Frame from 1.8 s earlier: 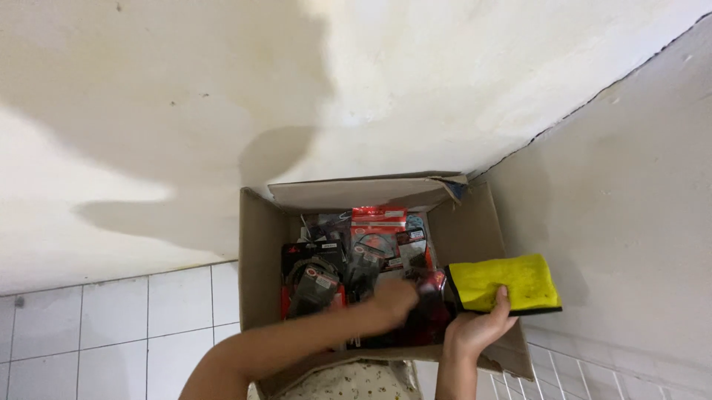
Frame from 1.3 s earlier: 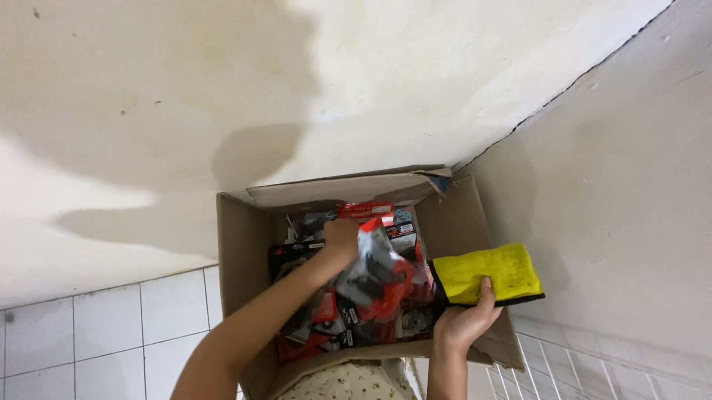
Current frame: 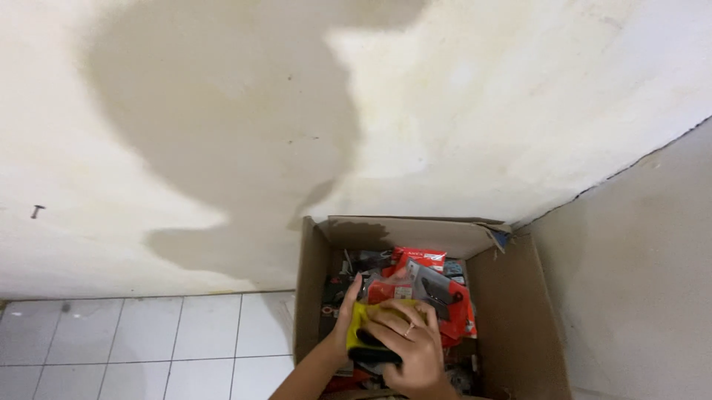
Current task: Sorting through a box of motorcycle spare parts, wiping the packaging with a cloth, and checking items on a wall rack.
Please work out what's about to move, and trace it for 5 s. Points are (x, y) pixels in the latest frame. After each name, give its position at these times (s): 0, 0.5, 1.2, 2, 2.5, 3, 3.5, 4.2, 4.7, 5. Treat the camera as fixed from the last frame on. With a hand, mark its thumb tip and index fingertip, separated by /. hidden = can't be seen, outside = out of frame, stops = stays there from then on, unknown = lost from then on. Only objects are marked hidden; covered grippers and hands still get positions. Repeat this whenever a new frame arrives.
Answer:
yellow cloth with black trim: (376, 330) (407, 303) (382, 313) (385, 315) (392, 309) (391, 320) (391, 321) (396, 310) (394, 300) (376, 339)
small clear parts pack with red header: (384, 294) (372, 321) (363, 327) (364, 327) (365, 321) (353, 300) (354, 303) (364, 316) (362, 313) (364, 307)
left hand: (358, 281)/(399, 286) (357, 287)/(388, 292) (352, 291)/(384, 298) (355, 292)/(380, 314) (360, 301)/(381, 301) (328, 283)/(354, 257) (323, 280)/(355, 259) (342, 293)/(375, 277) (340, 283)/(375, 274) (342, 283)/(381, 278)
right hand: (402, 346)/(384, 316) (397, 319)/(393, 301) (380, 330)/(382, 297) (381, 326)/(379, 296) (383, 322)/(386, 289) (386, 327)/(390, 303) (381, 336)/(387, 302) (377, 326)/(388, 299) (383, 317)/(391, 289) (379, 359)/(362, 324)

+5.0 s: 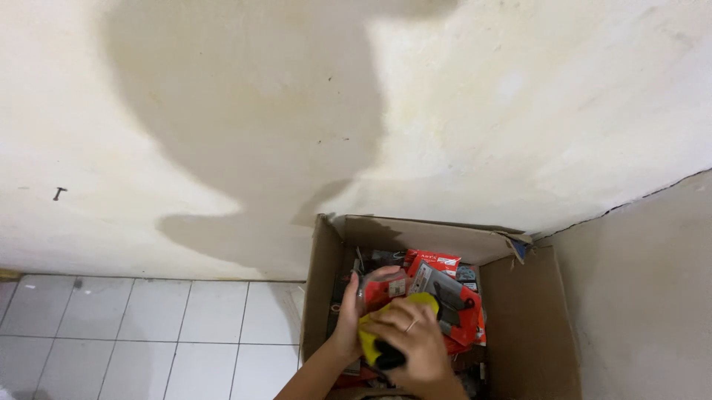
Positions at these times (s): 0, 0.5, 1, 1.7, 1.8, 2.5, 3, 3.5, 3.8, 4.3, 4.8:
yellow cloth with black trim: (389, 331) (404, 295) (392, 307) (404, 319) (389, 333) (373, 316) (371, 297) (397, 264) (387, 301) (403, 290) (387, 278)
small clear parts pack with red header: (378, 298) (380, 312) (375, 319) (372, 291) (367, 287) (363, 288) (353, 293) (370, 299) (349, 283) (372, 298) (364, 303)
left hand: (357, 273)/(397, 270) (366, 275)/(402, 275) (369, 278)/(402, 273) (344, 268)/(378, 251) (337, 268)/(371, 248) (339, 306)/(366, 273) (324, 291)/(366, 247) (346, 293)/(373, 260) (314, 271)/(358, 246) (342, 266)/(380, 252) (344, 275)/(382, 265)
right hand: (391, 350)/(375, 315) (393, 311)/(391, 280) (397, 314)/(395, 284) (397, 324)/(406, 300) (387, 336)/(397, 312) (365, 317)/(374, 294) (361, 305)/(379, 278) (392, 260)/(393, 247) (384, 311)/(393, 279) (396, 313)/(399, 273) (385, 309)/(381, 264)

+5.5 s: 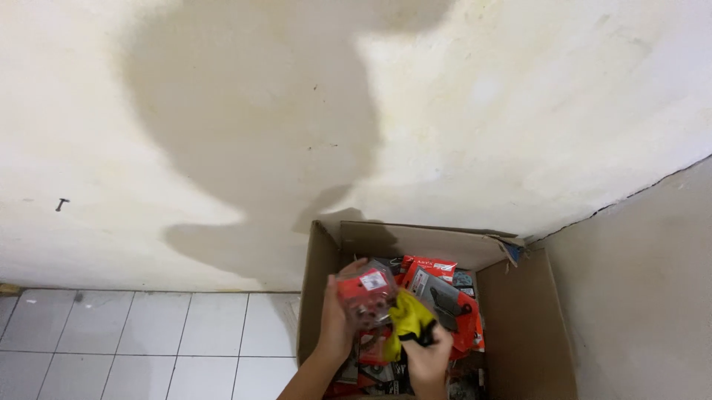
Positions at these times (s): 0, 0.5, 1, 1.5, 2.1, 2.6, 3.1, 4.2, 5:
yellow cloth with black trim: (409, 322) (381, 349) (412, 287) (391, 301) (382, 315) (385, 319) (381, 326) (396, 295) (373, 305)
small clear parts pack with red header: (368, 297) (361, 291) (378, 314) (375, 318) (363, 305) (369, 312) (372, 311) (371, 311) (355, 309)
left hand: (328, 275)/(361, 260) (326, 273)/(356, 256) (341, 283)/(377, 265) (355, 294)/(373, 263) (340, 281)/(368, 260) (358, 280)/(391, 276) (355, 277)/(393, 285) (342, 285)/(382, 274) (332, 290)/(364, 267)
right hand: (399, 330)/(406, 305) (383, 357)/(382, 312) (403, 297)/(416, 271) (395, 322)/(386, 278) (396, 335)/(378, 293) (402, 337)/(386, 298) (395, 341)/(378, 309) (384, 300)/(407, 287) (371, 313)/(385, 305)

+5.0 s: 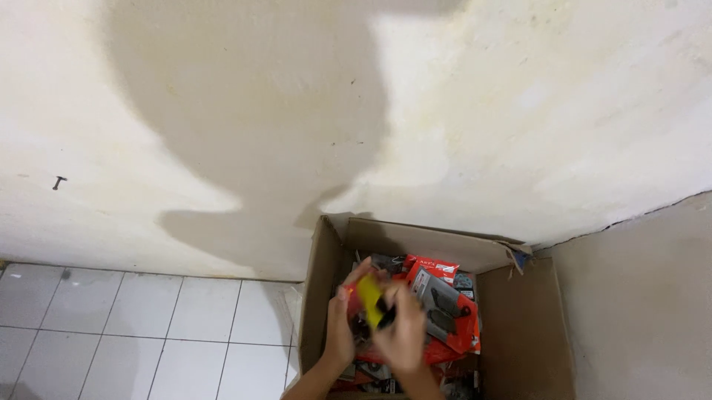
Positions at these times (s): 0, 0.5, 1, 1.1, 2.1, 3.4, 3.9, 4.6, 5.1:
yellow cloth with black trim: (375, 302) (378, 310) (366, 347) (377, 336) (395, 327) (390, 306) (359, 345) (381, 341) (389, 321)
left hand: (335, 285)/(368, 263) (328, 282)/(366, 262) (321, 284)/(358, 260) (320, 285)/(357, 260) (335, 270)/(366, 254) (347, 283)/(390, 277) (329, 269)/(369, 269) (344, 268)/(378, 270) (334, 271)/(369, 263)
right hand: (373, 310)/(388, 303) (369, 322)/(387, 318) (376, 336)/(387, 341) (376, 336)/(392, 337) (384, 335)/(387, 317) (389, 317)/(397, 298) (355, 350)/(356, 325) (380, 336)/(391, 328) (382, 335)/(385, 316)

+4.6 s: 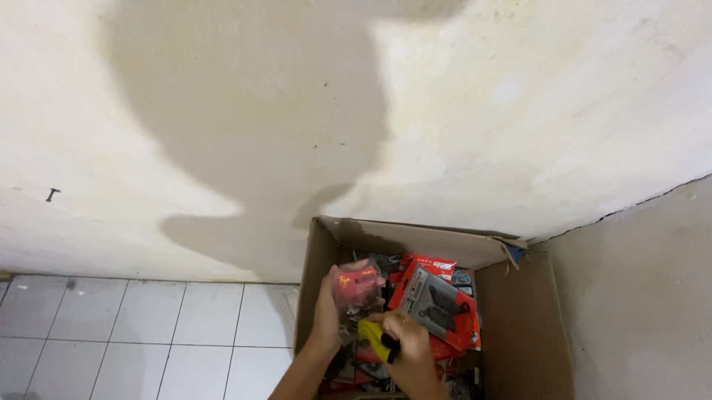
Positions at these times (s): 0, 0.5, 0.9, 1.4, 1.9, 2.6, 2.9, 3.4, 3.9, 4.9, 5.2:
yellow cloth with black trim: (378, 339) (386, 319) (384, 317) (374, 316) (350, 328) (377, 340) (403, 335) (395, 353) (364, 352) (386, 313) (389, 309)
small clear parts pack with red header: (358, 291) (358, 297) (348, 294) (351, 293) (365, 291) (354, 291) (360, 292) (347, 292) (341, 293) (360, 309) (364, 312)
left hand: (339, 268)/(374, 268) (329, 270)/(364, 261) (317, 276)/(351, 259) (323, 278)/(358, 263) (330, 287)/(361, 275) (330, 286)/(358, 263) (332, 279)/(355, 274) (313, 272)/(349, 246) (308, 280)/(337, 245) (340, 284)/(384, 262) (344, 282)/(386, 266)
right hand: (378, 334)/(388, 325) (378, 333)/(381, 314) (377, 319)/(378, 303) (373, 314)/(377, 294) (351, 313)/(360, 289) (382, 336)/(392, 307) (394, 316)/(400, 294) (388, 334)/(386, 315) (366, 357)/(363, 319) (378, 308)/(386, 286) (382, 306)/(382, 279)

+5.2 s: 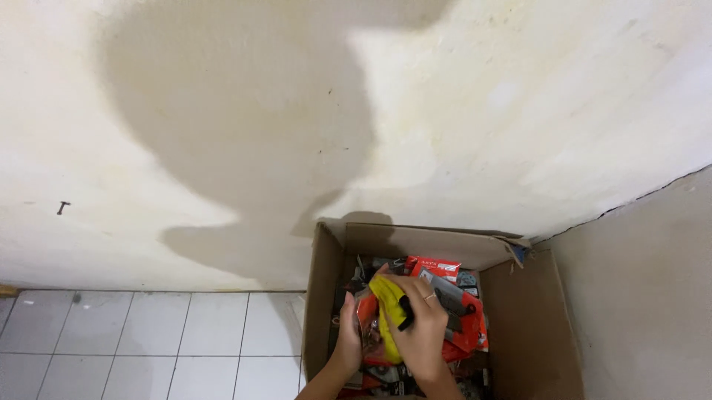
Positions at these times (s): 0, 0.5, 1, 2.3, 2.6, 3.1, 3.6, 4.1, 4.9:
yellow cloth with black trim: (390, 312) (390, 327) (413, 307) (374, 348) (398, 317) (377, 355) (437, 322) (378, 316) (370, 318)
small clear parts pack with red header: (366, 317) (373, 326) (376, 318) (366, 303) (371, 315) (365, 301) (361, 302) (370, 294) (373, 299)
left hand: (346, 287)/(387, 270) (358, 297)/(391, 309) (373, 306)/(387, 274) (335, 281)/(367, 257) (349, 281)/(384, 269) (335, 276)/(372, 259) (326, 282)/(363, 255) (336, 278)/(377, 261) (347, 283)/(387, 274)
right hand: (384, 310)/(382, 283) (387, 317)/(384, 295) (409, 307)/(412, 279) (373, 339)/(371, 315) (391, 321)/(388, 293) (367, 363)/(363, 341) (446, 308)/(450, 301) (364, 331)/(359, 305) (368, 333)/(354, 319)

